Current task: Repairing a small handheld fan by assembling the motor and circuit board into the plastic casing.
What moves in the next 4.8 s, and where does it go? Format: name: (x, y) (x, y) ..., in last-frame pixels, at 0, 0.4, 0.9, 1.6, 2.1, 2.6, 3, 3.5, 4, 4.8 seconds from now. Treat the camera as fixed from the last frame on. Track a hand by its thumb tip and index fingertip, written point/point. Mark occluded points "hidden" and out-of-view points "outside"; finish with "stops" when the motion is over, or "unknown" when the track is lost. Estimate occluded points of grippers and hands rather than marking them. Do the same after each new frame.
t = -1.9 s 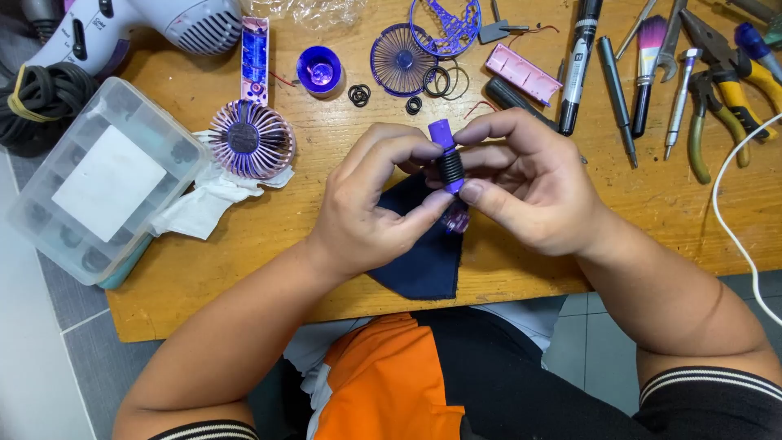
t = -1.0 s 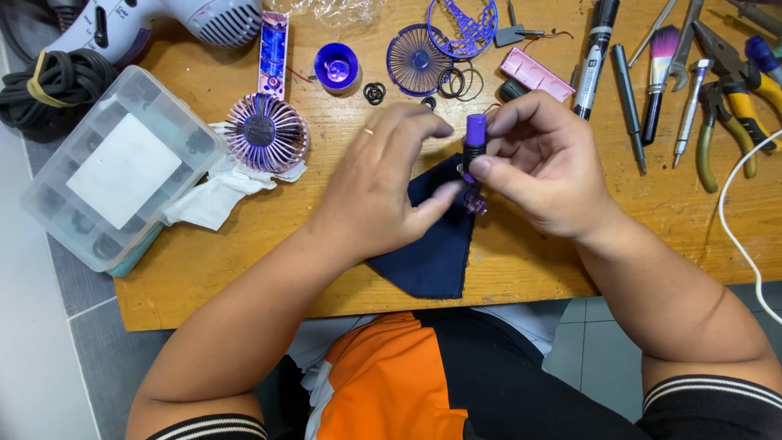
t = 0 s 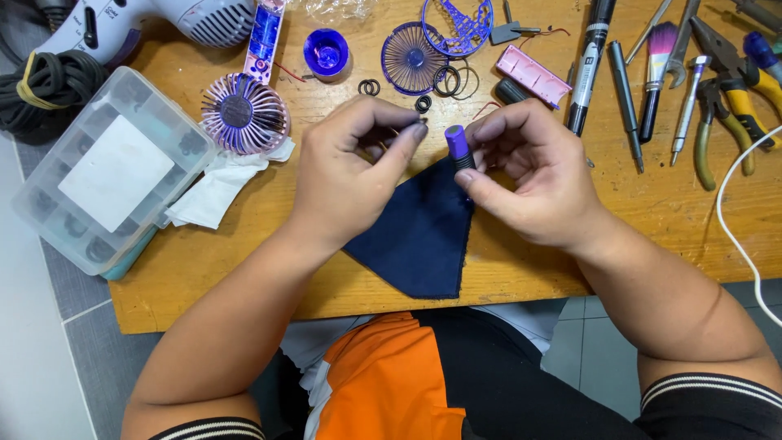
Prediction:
purple battery with black rings and wired circuit board: (461, 150) (465, 159) (470, 154) (466, 171) (467, 208) (455, 196) (451, 179) (455, 172) (449, 169) (456, 162)
small black rubber ring: (423, 121) (443, 142) (453, 136) (449, 164) (445, 200) (443, 193) (446, 173) (454, 166) (449, 162) (458, 157)
left hand: (417, 130)/(417, 126) (442, 157)/(443, 145) (439, 161)/(448, 136) (448, 178)/(448, 164) (445, 225)/(439, 180) (441, 206)/(443, 188) (451, 189)/(442, 170) (451, 181)/(437, 168) (447, 174)/(435, 164) (448, 169)/(447, 161)
right hand: (460, 178)/(480, 139) (461, 177)/(470, 146) (462, 172)/(475, 139) (463, 193)/(471, 164) (469, 233)/(462, 199) (459, 224)/(461, 189) (462, 188)/(453, 167) (455, 182)/(455, 156) (458, 170)/(444, 153) (466, 165)/(455, 147)

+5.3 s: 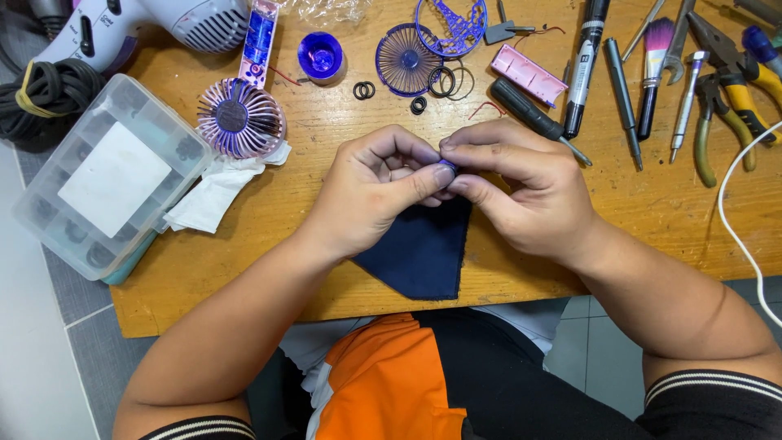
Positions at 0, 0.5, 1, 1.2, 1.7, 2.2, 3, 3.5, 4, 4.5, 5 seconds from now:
purple battery with black rings and wired circuit board: (448, 169) (451, 175) (450, 186) (452, 182) (455, 158) (450, 144) (446, 155) (444, 169) (443, 187) (435, 160) (442, 160)
small black rubber ring: (448, 164) (451, 171) (450, 180) (453, 178) (455, 158) (436, 138) (439, 152) (438, 168) hidden hidden hidden
left hand: (444, 178)/(437, 164) (445, 179)/(443, 174) (441, 173)/(440, 179) (440, 167)/(436, 173) (449, 180)/(452, 144) (423, 153)/(427, 122) (436, 170)/(437, 137) (444, 185)/(445, 153) (456, 209)/(462, 165) (438, 167)/(453, 143) (432, 167)/(445, 144)
right hand: (451, 177)/(445, 156) (456, 178)/(450, 164) (458, 184)/(452, 179) (465, 181)/(460, 155) (468, 176)/(461, 132) (475, 164)/(477, 131) (472, 166)/(470, 142) (471, 182)/(464, 159) (472, 187)/(457, 171) (452, 188)/(462, 155) (462, 178)/(471, 151)

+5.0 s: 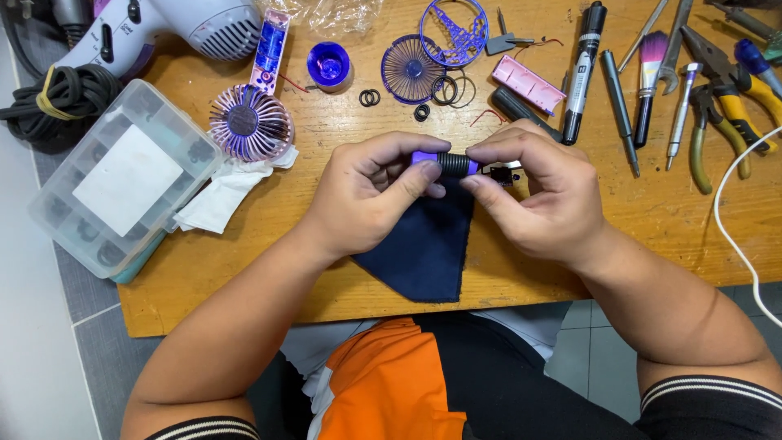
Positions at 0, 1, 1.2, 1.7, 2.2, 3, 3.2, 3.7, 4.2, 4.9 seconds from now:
purple battery with black rings and wired circuit board: (445, 164) (478, 132) (483, 125) (467, 135) (456, 149) (458, 161) (453, 171) (458, 175) (460, 174) (463, 161)
small black rubber ring: (367, 98) (367, 98) (367, 98) (361, 98) (424, 139) (440, 148) (442, 153) (448, 157) (449, 158) (457, 155)
left hand: (435, 170)/(447, 148) (370, 128)/(369, 107) (372, 119)/(367, 97) (366, 103)/(357, 103) (421, 148)/(420, 146) (441, 171)/(445, 142) (441, 171)/(445, 152) (441, 170)/(443, 158) (441, 170)/(439, 165) (427, 166)/(426, 136)
right hand: (464, 181)/(472, 156) (483, 150)/(487, 115) (489, 146)/(491, 112) (476, 153)/(476, 121) (464, 167)/(466, 135) (453, 185)/(459, 126) (446, 199)/(446, 135) (448, 203)/(454, 147) (451, 192)/(454, 154) (460, 183)/(469, 151)

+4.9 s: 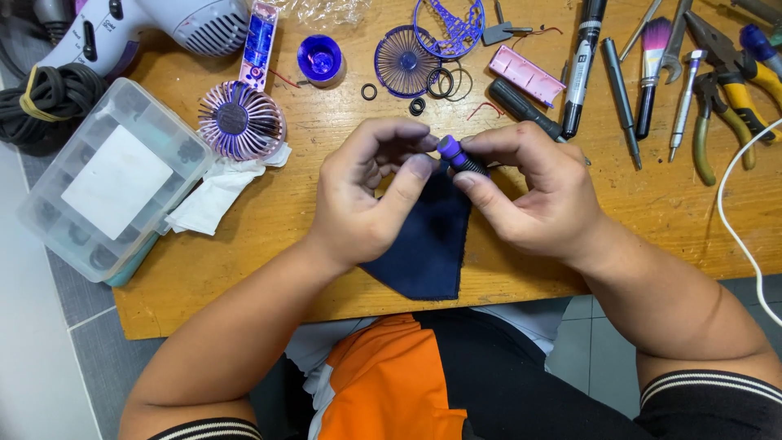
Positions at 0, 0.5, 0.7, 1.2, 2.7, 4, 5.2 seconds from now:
purple battery with black rings and wired circuit board: (461, 158) (467, 165) (460, 157) (451, 172) (473, 183) (469, 147) (465, 167)
small black rubber ring: (453, 153) (445, 164) (438, 159) (439, 172) hidden hidden hidden
small black rubber ring: (369, 92) (369, 92) (369, 92) (369, 92) (369, 92) (410, 119) (446, 156)
left hand: (423, 164)/(422, 133) (438, 179)/(443, 156) (429, 172)/(431, 153) (444, 187)/(442, 160) (449, 190)/(450, 176) (406, 125)/(401, 126) (441, 170)/(443, 147)
right hand: (458, 180)/(467, 147) (472, 179)/(477, 150) (480, 174)/(477, 136) (467, 184)/(466, 156) (450, 200)/(460, 170) (460, 162)/(471, 132) (466, 184)/(463, 153)

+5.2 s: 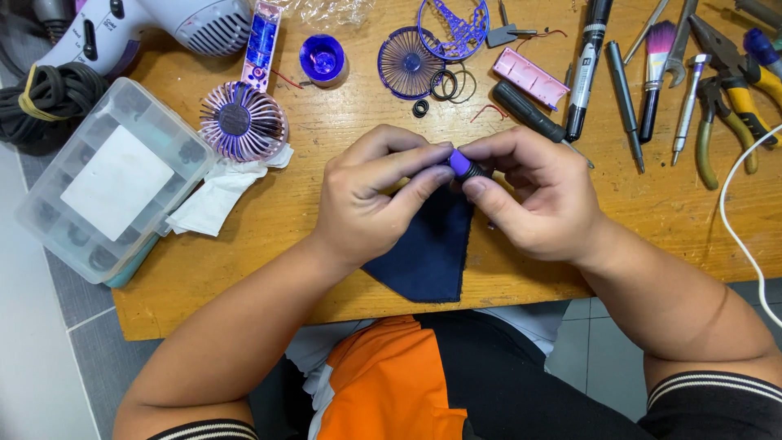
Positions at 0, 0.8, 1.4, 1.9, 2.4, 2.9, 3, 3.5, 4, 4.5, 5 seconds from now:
purple battery with black rings and wired circuit board: (468, 169) (460, 191) (439, 193) (433, 189) (437, 188) (437, 192) (437, 192) (432, 195) (420, 175) (431, 183) (433, 183)
small black rubber ring: (450, 158) (441, 190) (439, 196) (433, 191) (437, 189) (437, 187) (437, 185) (432, 184) (417, 170) (432, 179) (433, 179)
left hand: (444, 172)/(446, 149) (445, 211)/(457, 162) (452, 208)/(450, 192) (439, 202)/(436, 185) (432, 199)/(441, 186) (434, 193)/(438, 188) (435, 189)/(439, 187) (431, 182)/(428, 185) (412, 163)/(423, 169) (428, 177)/(426, 185) (432, 184)/(429, 185)
right hand: (468, 186)/(465, 155) (468, 196)/(447, 177) (458, 194)/(439, 166) (445, 199)/(427, 172) (445, 194)/(428, 175) (443, 187)/(429, 181) (443, 186)/(428, 181) (440, 181)/(432, 180) (484, 147)/(470, 125) (433, 195)/(434, 171) (436, 192)/(433, 177)

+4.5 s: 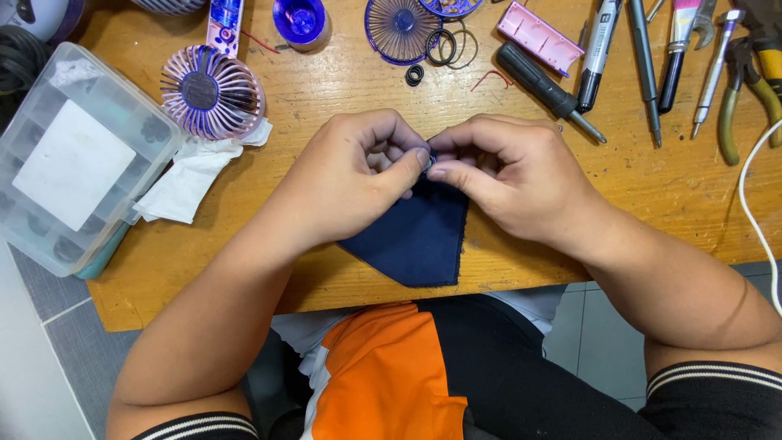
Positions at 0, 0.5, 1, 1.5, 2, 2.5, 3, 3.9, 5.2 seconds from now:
purple battery with black rings and wired circuit board: (429, 163) (432, 163) (433, 161) (436, 153) (451, 156) (464, 160) (474, 176) (469, 163) (479, 85)
small black rubber ring: (430, 159) (432, 159) (431, 160) (435, 154) (446, 159) (453, 154) (464, 173) (448, 158) hidden
left hand: (425, 156)/(423, 165) (430, 165)/(427, 165) (430, 164)/(424, 158) (438, 160)/(431, 154) (444, 169)/(437, 145) (443, 170)/(444, 148) (452, 186)/(458, 155) (445, 174)/(457, 146) (411, 108)/(413, 79)
right hand: (431, 177)/(433, 149) (434, 173)/(431, 157) (435, 176)/(436, 149) (441, 165)/(433, 144) (456, 173)/(459, 145) (455, 189)/(466, 143) (458, 206)/(473, 167) (451, 197)/(496, 123) (502, 106)/(506, 74)

